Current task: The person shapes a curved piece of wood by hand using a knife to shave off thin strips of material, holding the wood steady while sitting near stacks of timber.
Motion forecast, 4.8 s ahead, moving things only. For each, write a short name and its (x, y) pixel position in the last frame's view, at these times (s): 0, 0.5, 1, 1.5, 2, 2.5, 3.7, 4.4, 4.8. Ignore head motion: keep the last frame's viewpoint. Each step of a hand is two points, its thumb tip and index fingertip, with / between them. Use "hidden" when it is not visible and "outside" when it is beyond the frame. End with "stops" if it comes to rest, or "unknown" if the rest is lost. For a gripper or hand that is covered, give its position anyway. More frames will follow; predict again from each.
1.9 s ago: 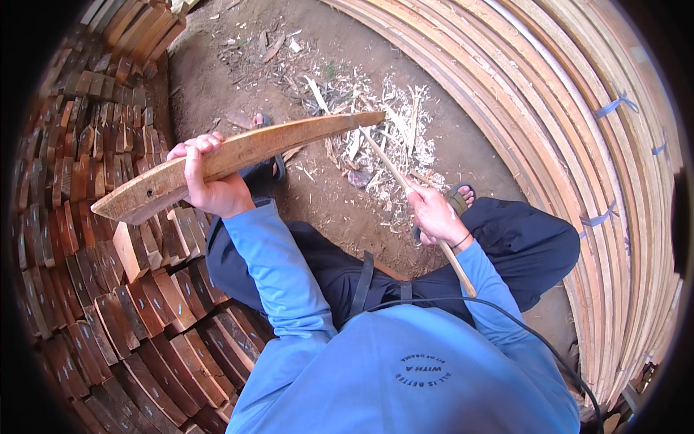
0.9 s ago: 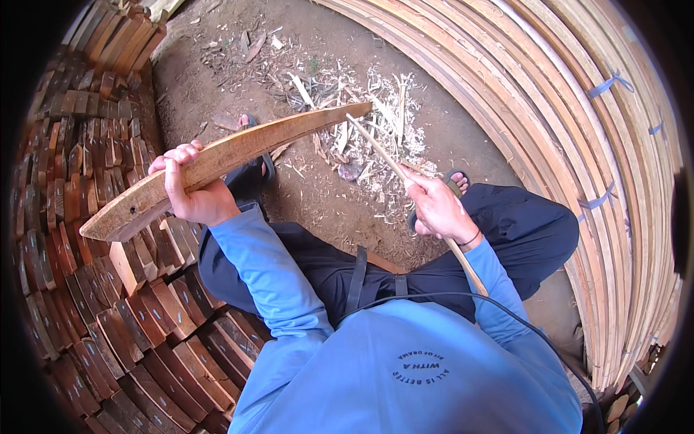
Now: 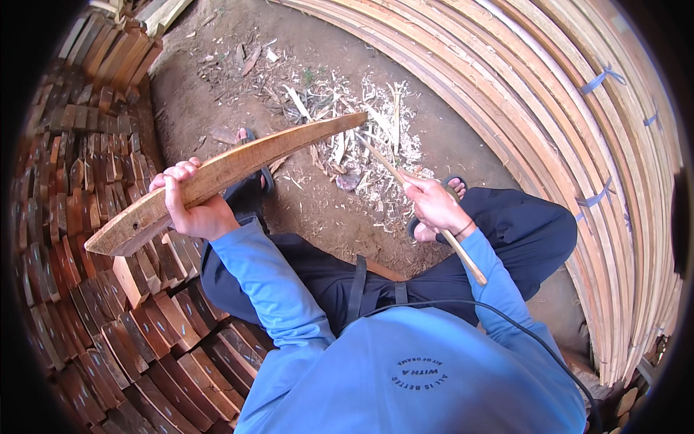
curved tapered piece of wood: (228, 168) (208, 123) (216, 137) (226, 149) (224, 152) (224, 147) (214, 160) (216, 158) (218, 156)
long wooden-handled knife: (416, 195) (436, 179) (413, 204) (398, 204) (385, 204) (378, 194) (405, 178) (390, 195) (387, 196)
left hand: (167, 182)/(167, 181) (136, 115)/(147, 120) (169, 130)/(163, 132) (174, 156)/(161, 154) (176, 155)/(169, 155) (173, 153)/(168, 153) (172, 167)/(171, 162) (173, 165)/(172, 160) (178, 159)/(178, 156)
right hand: (406, 186)/(398, 173) (433, 167)/(423, 153) (405, 204)/(396, 181) (393, 207)/(384, 183) (386, 209)/(376, 183) (384, 205)/(378, 178) (413, 189)/(410, 204) (393, 214)/(394, 222) (385, 211)/(386, 217)

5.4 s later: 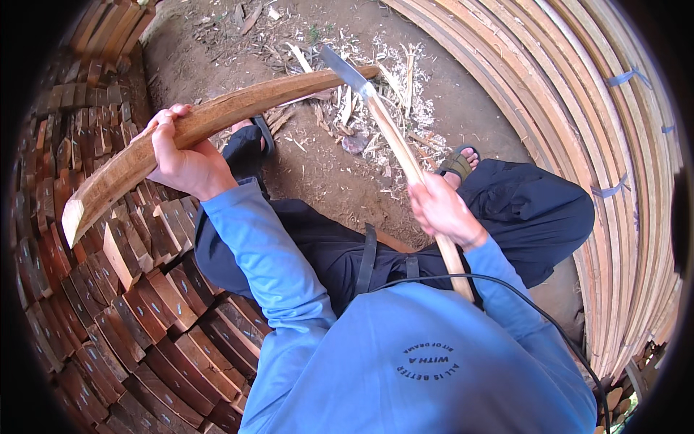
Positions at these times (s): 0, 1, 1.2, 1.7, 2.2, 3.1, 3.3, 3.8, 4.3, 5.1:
curved tapered piece of wood: (210, 116) (210, 110) (208, 114) (211, 105) (206, 112) (188, 109) (194, 98) (200, 108) (210, 105) (210, 102)
long wooden-handled knife: (409, 164) (400, 156) (410, 167) (408, 160) (415, 169) (414, 162) (407, 152) (416, 176) (408, 160) (400, 160)
left hand: (164, 118)/(161, 117) (171, 114)/(166, 112) (170, 112)/(170, 108) (171, 101)/(172, 99) (166, 111)/(167, 111) (173, 90)/(173, 88) (179, 81)/(182, 75) (162, 100)/(164, 99) (179, 91)/(178, 94) (169, 98)/(171, 96)
right hand: (409, 184)/(409, 193) (405, 177)/(405, 190) (412, 186)/(413, 200) (410, 176)/(407, 183) (419, 191)/(418, 201) (418, 186)/(417, 196) (408, 169)/(407, 179) (419, 198)/(420, 214) (411, 179)/(412, 195) (405, 182)/(404, 196)

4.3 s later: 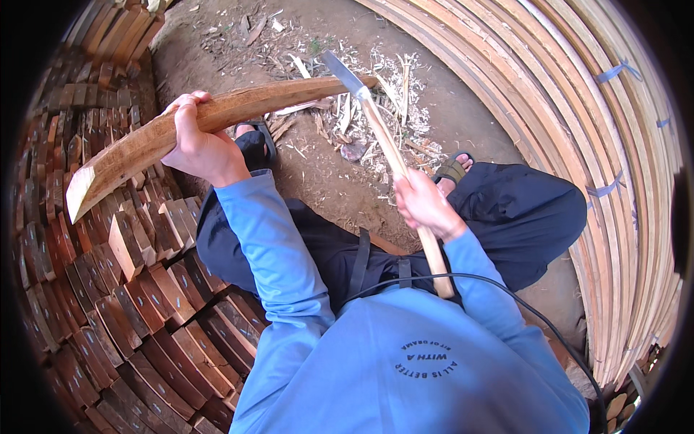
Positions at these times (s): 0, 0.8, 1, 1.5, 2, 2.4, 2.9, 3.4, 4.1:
curved tapered piece of wood: (214, 114) (214, 112) (216, 116) (199, 115) (205, 102) (206, 110) (222, 110) (213, 111) (208, 112)
left hand: (187, 101)/(186, 103) (178, 107)/(180, 105) (183, 104)/(183, 103) (177, 98)/(178, 97) (185, 94)/(186, 92) (176, 98)/(177, 98) (171, 109)/(174, 107) (168, 111)/(170, 111) (169, 102)/(169, 103)
right hand: (400, 183)/(402, 198) (395, 186)/(395, 199) (403, 189)/(404, 204) (406, 195)/(408, 209) (396, 177)/(398, 193) (394, 189)/(396, 201) (387, 182)/(388, 193) (388, 186)/(390, 196) (396, 194)/(397, 207)

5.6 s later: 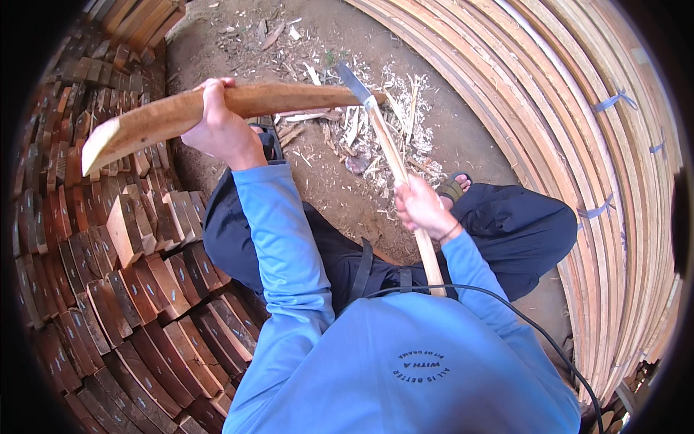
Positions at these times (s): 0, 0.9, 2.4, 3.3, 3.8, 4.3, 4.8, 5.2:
curved tapered piece of wood: (221, 103) (233, 110) (241, 117) (241, 121) (246, 105) (237, 112) (241, 108) (237, 101)
long wooden-handled knife: (400, 175) (395, 187) (400, 181) (395, 188) (390, 179) (397, 188) (391, 182) (409, 187)
left hand: (210, 86)/(209, 86) (198, 96)/(200, 96) (207, 112)/(202, 111) (194, 114)/(195, 115) (198, 96)/(200, 98) (194, 101)/(197, 102) (195, 96)/(198, 99) (192, 95)/(185, 87)
right hand: (397, 189)/(400, 199) (396, 208)/(397, 218) (399, 198)/(402, 208) (394, 209)/(396, 218) (390, 197)/(390, 203) (397, 210)/(397, 220) (391, 200)/(392, 209) (407, 202)/(409, 209)

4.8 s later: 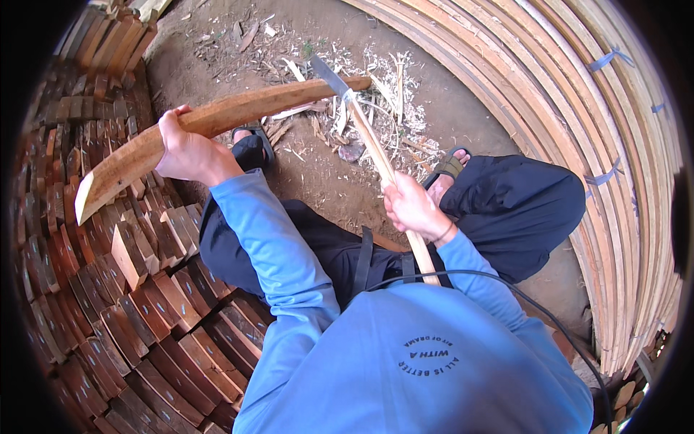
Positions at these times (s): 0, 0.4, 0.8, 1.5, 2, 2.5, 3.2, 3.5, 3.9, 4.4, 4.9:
curved tapered piece of wood: (214, 117) (208, 111) (207, 94) (207, 99) (206, 100) (208, 94) (209, 94) (210, 100) (209, 111) (223, 122) (223, 122)
long wooden-handled knife: (384, 167) (402, 170) (420, 158) (388, 162) (381, 161) (394, 158) (386, 161) (400, 161) (390, 150) (393, 152) (399, 152)
left hand: (167, 115)/(170, 117) (162, 115)/(156, 108) (160, 86)/(164, 79) (162, 88)/(163, 91) (158, 87)/(162, 89) (167, 91)/(166, 81) (174, 99)/(163, 86) (185, 122)/(169, 99) (194, 131)/(178, 103) (177, 159)/(164, 135) (145, 172)/(157, 134)
right hand: (386, 186)/(388, 195) (402, 187)/(404, 193) (416, 164)/(418, 173) (388, 181)/(386, 190) (381, 180)/(383, 189) (392, 176)/(395, 185) (384, 176)/(387, 182) (399, 172)/(401, 180) (387, 154)/(392, 164) (393, 161)/(393, 170) (397, 163)/(399, 173)

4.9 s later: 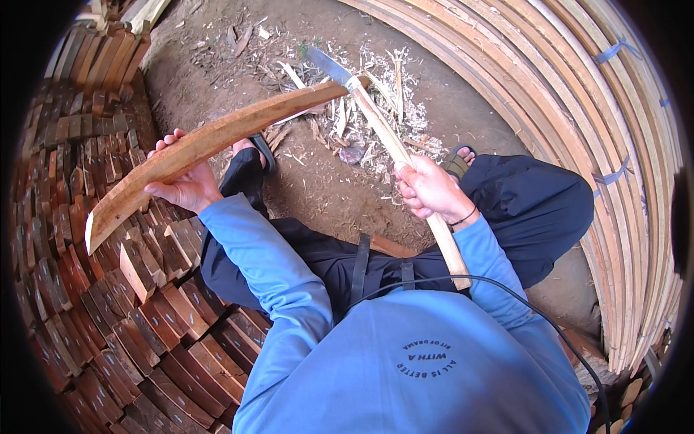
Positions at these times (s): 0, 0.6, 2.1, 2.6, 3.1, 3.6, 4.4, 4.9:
curved tapered piece of wood: (217, 136) (222, 138) (228, 148) (217, 132) (213, 138) (205, 134) (206, 141) (196, 140)
long wooden-handled knife: (400, 157) (388, 175) (373, 178) (409, 172) (406, 173) (410, 175) (403, 173) (402, 165)
left hand: (143, 193)/(152, 153) (138, 211)/(156, 167) (161, 165)/(171, 164) (173, 143)/(176, 127) (178, 146)/(183, 134) (194, 111)/(183, 120) (219, 124)/(195, 127) (217, 113)/(192, 115)
right hand: (398, 169)/(400, 179) (388, 190)/(389, 199) (379, 197)/(385, 207) (408, 188)/(410, 194) (404, 191)/(406, 200) (409, 192)/(411, 201) (403, 191)/(406, 203) (401, 185)/(406, 195)

